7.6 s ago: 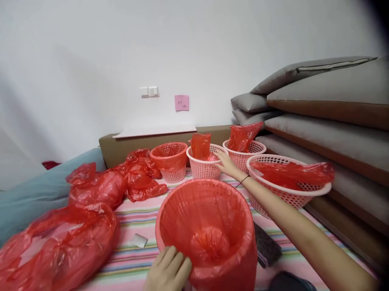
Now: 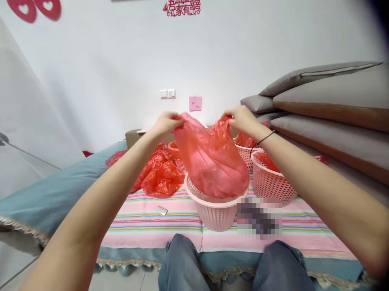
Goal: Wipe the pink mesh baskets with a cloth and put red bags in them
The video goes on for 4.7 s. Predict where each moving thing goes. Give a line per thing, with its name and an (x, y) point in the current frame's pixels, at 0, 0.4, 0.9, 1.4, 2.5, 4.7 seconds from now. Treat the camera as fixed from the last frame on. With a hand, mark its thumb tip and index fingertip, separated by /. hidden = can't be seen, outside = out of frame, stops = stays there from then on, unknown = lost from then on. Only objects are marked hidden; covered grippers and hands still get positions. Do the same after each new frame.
pink mesh basket: (216, 204) (216, 204) (216, 204) (217, 196) (230, 179) (233, 193)
pink mesh basket: (177, 155) (177, 155) (177, 155) (177, 155) (177, 155) (191, 250)
red plastic bag: (174, 150) (174, 150) (174, 150) (174, 150) (174, 150) (169, 253)
red plastic bag: (213, 160) (209, 177) (211, 175) (209, 174) (231, 171) (229, 173)
left hand: (185, 123)/(185, 125) (189, 163)/(189, 162) (181, 184)/(175, 178) (194, 187)/(186, 178) (229, 186)/(234, 176) outside
right hand: (229, 119)/(222, 120) (236, 166)/(233, 169) (248, 171)/(245, 168) (235, 189)/(237, 179) unknown

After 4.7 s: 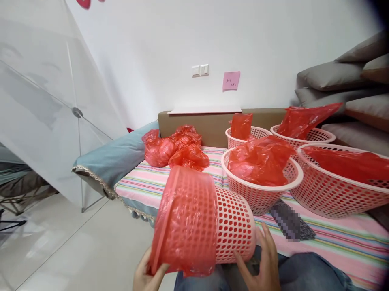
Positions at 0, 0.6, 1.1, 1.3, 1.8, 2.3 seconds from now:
pink mesh basket: (205, 224) (211, 225) (211, 220) (212, 218) stops
red plastic bag: (185, 221) (190, 223) (193, 213) (195, 209) (183, 199) (181, 194)
left hand: (172, 255)/(169, 247) (157, 241)/(160, 239) (213, 245)/(208, 231) (197, 242)/(201, 229) (163, 194)/(164, 194) (173, 180)/(170, 187)
right hand: (235, 248)/(251, 227) (226, 250)/(238, 225) (223, 244)/(234, 219) (217, 243)/(231, 218) (221, 244)/(232, 220) (223, 241)/(232, 222)

